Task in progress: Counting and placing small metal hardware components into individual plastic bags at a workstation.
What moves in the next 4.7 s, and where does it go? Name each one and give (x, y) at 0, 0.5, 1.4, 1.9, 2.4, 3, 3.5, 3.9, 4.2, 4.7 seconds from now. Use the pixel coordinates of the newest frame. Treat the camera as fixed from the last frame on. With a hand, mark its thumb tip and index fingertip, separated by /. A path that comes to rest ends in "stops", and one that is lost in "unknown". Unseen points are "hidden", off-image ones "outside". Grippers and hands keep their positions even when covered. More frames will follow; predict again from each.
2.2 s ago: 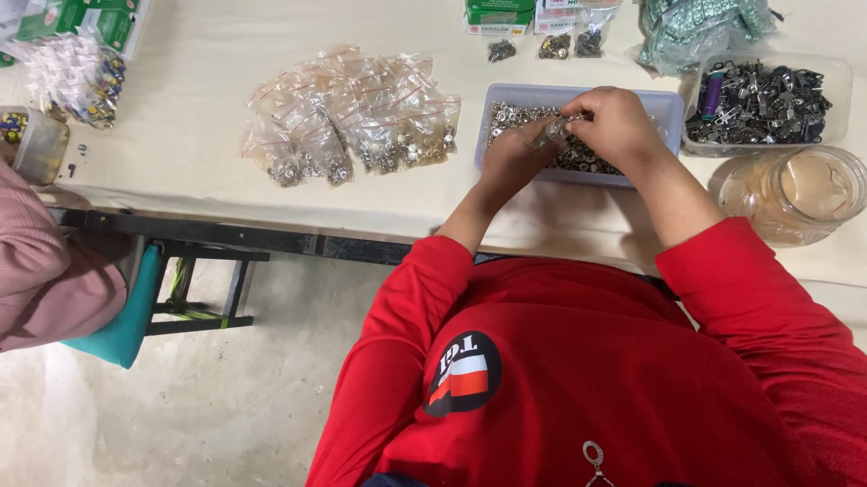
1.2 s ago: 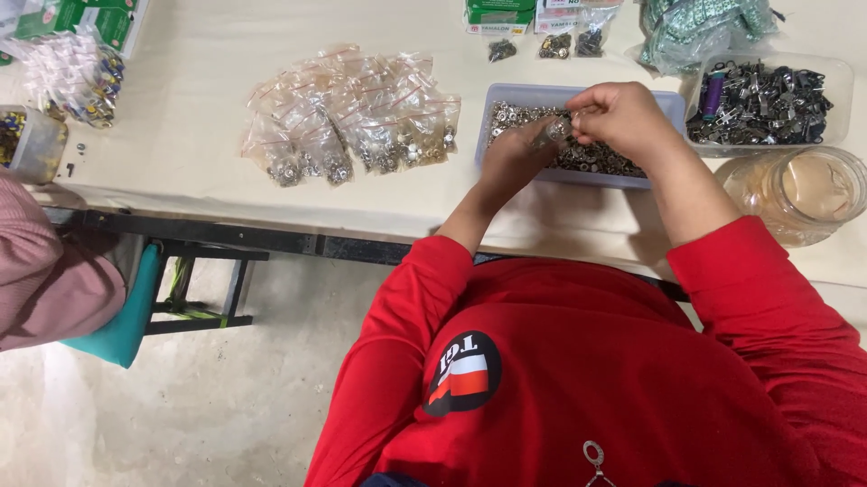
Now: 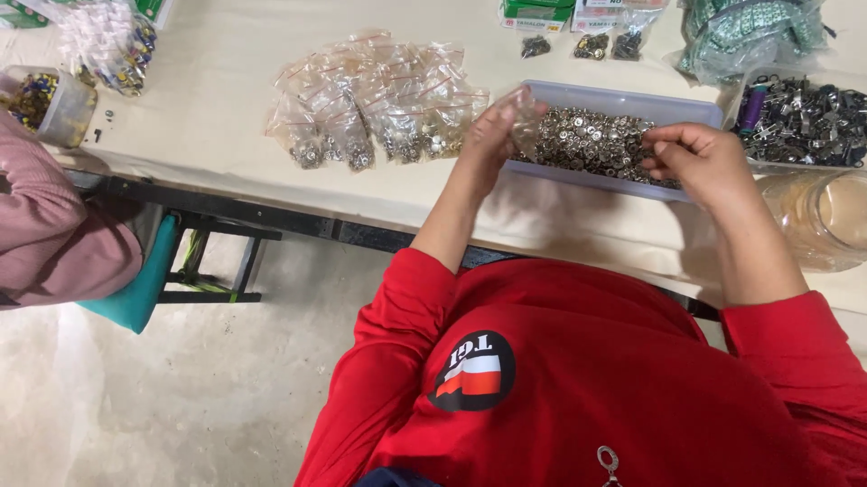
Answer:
small clear zip bag: (519, 119) (551, 175) (466, 184) hidden hidden hidden hidden hidden hidden hidden
small clear zip bag: hidden hidden hidden hidden hidden hidden (832, 176) (661, 194) (632, 190) (622, 182)
left hand: (515, 113)/(531, 92) (537, 146)/(557, 122) (460, 184)/(468, 179) (364, 165)/(331, 144) (378, 165)/(330, 146) (473, 152)/(429, 104) (559, 184)/(557, 133) (629, 209)/(638, 205) (617, 206)/(624, 172) (600, 194)/(590, 195)
right hand: (656, 148)/(647, 137) (562, 165)/(560, 160) (585, 221)/(581, 191) unknown

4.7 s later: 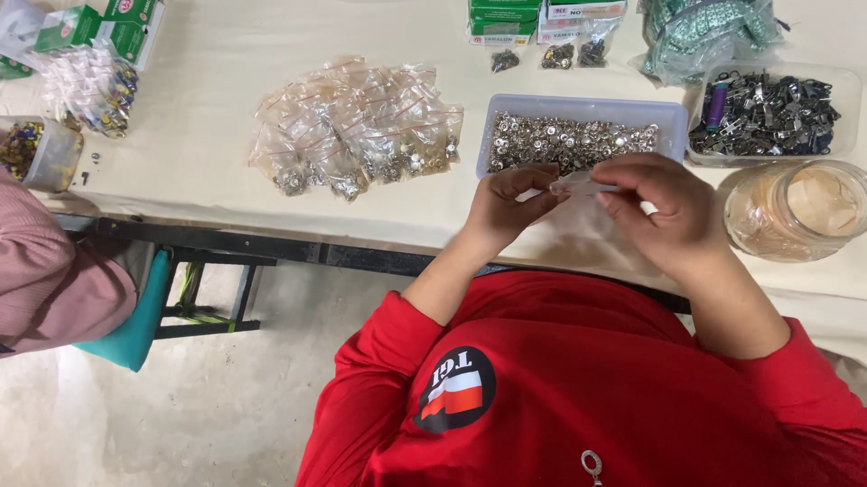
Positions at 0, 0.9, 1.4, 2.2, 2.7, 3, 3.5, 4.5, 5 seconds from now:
small clear zip bag: (580, 185) (532, 254) (510, 212) (494, 133) (537, 136) (543, 138) (550, 137) stops
left hand: (563, 197)/(553, 200) (553, 251)/(570, 227) (523, 218)/(535, 186) (507, 145)/(503, 112) (554, 149)/(548, 114) (556, 152)/(551, 118) (562, 151)/(557, 118) stops
right hand: (603, 194)/(596, 178) (558, 245)/(540, 244) (554, 139)/(546, 136) (572, 156)/(554, 139) (589, 150)/(574, 142) (608, 134)/(604, 118) (586, 129)/(575, 115) (580, 124)/(570, 112) (582, 119)/(566, 107)

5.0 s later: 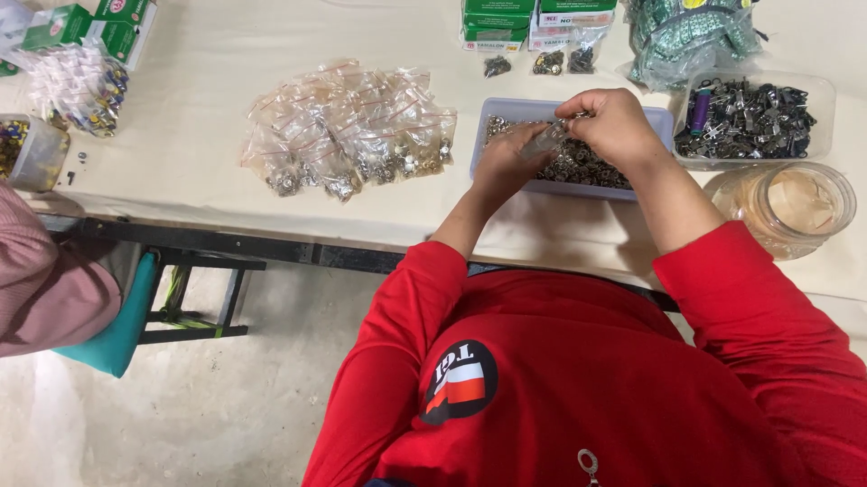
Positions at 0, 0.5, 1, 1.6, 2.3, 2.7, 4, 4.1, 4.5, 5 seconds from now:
right hand: (573, 126)/(557, 114) (601, 136)/(586, 128) (583, 132)/(569, 123) (570, 133)/(555, 126) (581, 147)/(586, 138) (557, 125)/(557, 119) (584, 158)/(580, 152) (582, 153)/(581, 147) (569, 122)/(570, 118) (561, 129)/(556, 126)

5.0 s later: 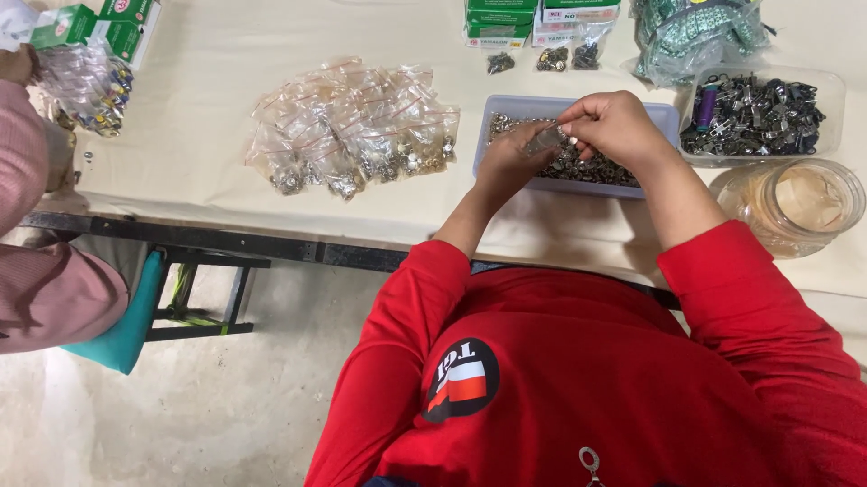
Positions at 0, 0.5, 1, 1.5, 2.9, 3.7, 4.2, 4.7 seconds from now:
right hand: (565, 127)/(560, 123) (559, 129)/(552, 129) (589, 164)/(580, 156) (567, 130)/(565, 124) (531, 198)/(529, 205) (589, 131)/(586, 128) (565, 120)/(559, 116) (566, 123)/(557, 110)

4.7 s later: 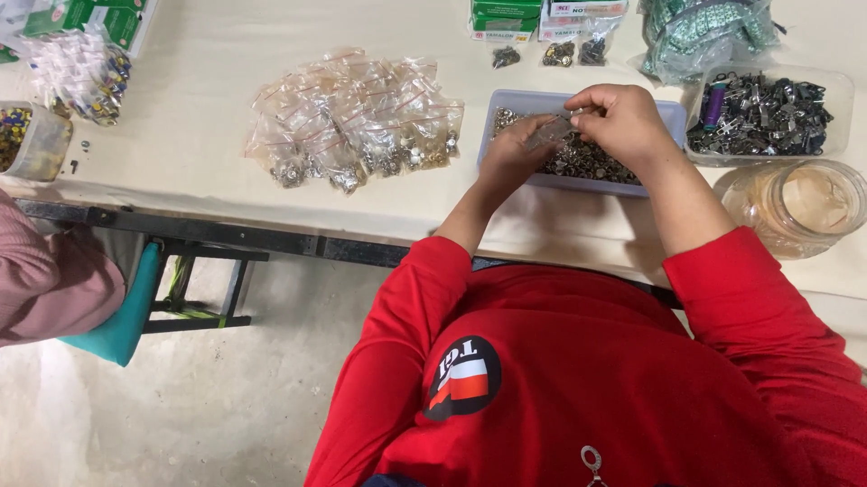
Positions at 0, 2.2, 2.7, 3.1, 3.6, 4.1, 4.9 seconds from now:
small clear zip bag: hidden hidden hidden hidden hidden (806, 144) (565, 174)
left hand: (559, 144)/(559, 117) (311, 175)/(266, 159) (304, 167)/(249, 158) (400, 121)/(334, 90) (451, 126)/(397, 76) (519, 161)/(503, 102) (564, 170)/(563, 167)

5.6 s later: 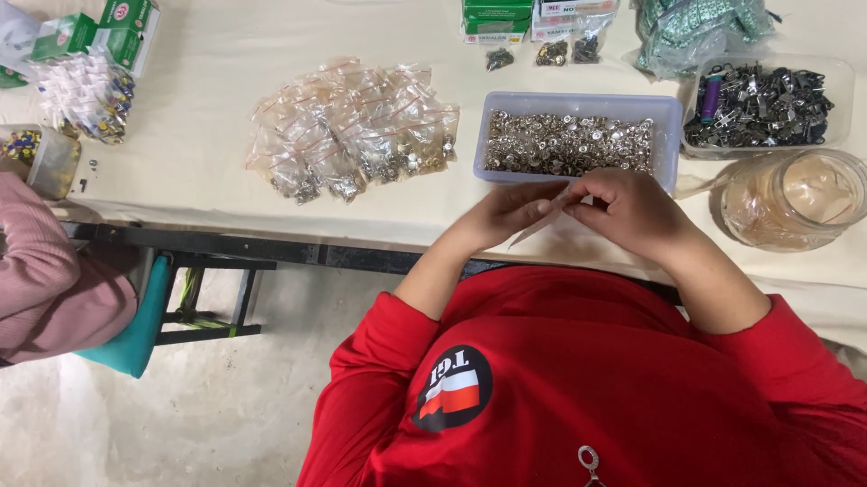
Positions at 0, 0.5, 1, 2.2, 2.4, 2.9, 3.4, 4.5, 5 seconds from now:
small clear zip bag: (542, 219) (530, 242) (520, 196) (538, 132) (541, 134) stops
left hand: (552, 196)/(566, 184) (551, 235)/(572, 214) (532, 198)/(543, 169) (557, 146)/(543, 103) (556, 147)/(549, 108) (560, 150)/(552, 114) (561, 148)/(551, 113) (564, 148)/(554, 113) (556, 148)/(560, 114)
right hand: (567, 207)/(566, 200) (556, 237)/(552, 240) (586, 165)/(570, 157) (598, 163)/(589, 154) (595, 149)/(592, 135) (577, 129)/(570, 116) (579, 119)/(574, 107) (574, 118)/(564, 112) (572, 126)/(553, 122)

